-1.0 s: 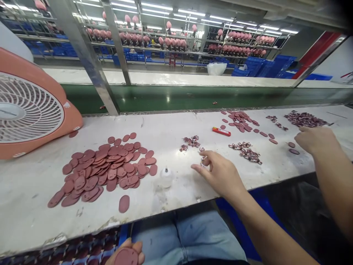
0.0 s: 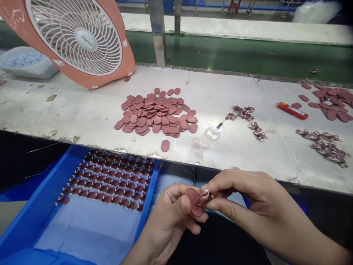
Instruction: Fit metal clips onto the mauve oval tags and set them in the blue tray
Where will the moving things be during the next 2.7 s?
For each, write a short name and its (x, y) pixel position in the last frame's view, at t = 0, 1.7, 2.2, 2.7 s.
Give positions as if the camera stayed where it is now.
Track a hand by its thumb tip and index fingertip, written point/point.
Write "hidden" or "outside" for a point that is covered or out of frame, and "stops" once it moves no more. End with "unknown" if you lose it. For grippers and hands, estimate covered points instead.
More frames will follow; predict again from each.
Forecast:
mauve oval tag: (194, 202) (195, 211) (197, 214) (195, 207)
small metal clip: (205, 197) (213, 234) stops
left hand: (191, 196)/(198, 199) (195, 214)/(202, 209) (198, 231)/(201, 211) (196, 214)/(201, 210)
right hand: (207, 199)/(203, 200) (215, 235)/(204, 237) unknown

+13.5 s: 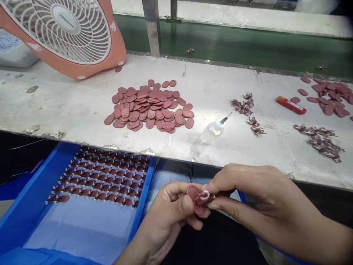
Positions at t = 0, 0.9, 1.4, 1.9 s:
mauve oval tag: (195, 199) (193, 195) (197, 215) (188, 194)
small metal clip: (205, 197) (203, 204) hidden hidden
left hand: (194, 198)/(200, 199) (193, 195)/(199, 190) (202, 225)/(197, 204) (191, 203)/(195, 189)

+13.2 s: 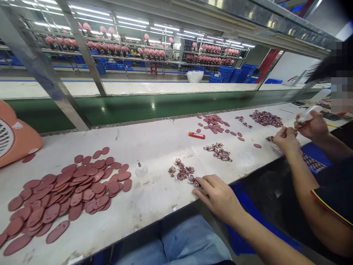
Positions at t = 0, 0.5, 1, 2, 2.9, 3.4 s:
small metal clip: (196, 184) (185, 232) outside outside outside outside
right hand: (195, 190)/(195, 180) (184, 236)/(175, 231) outside outside outside outside

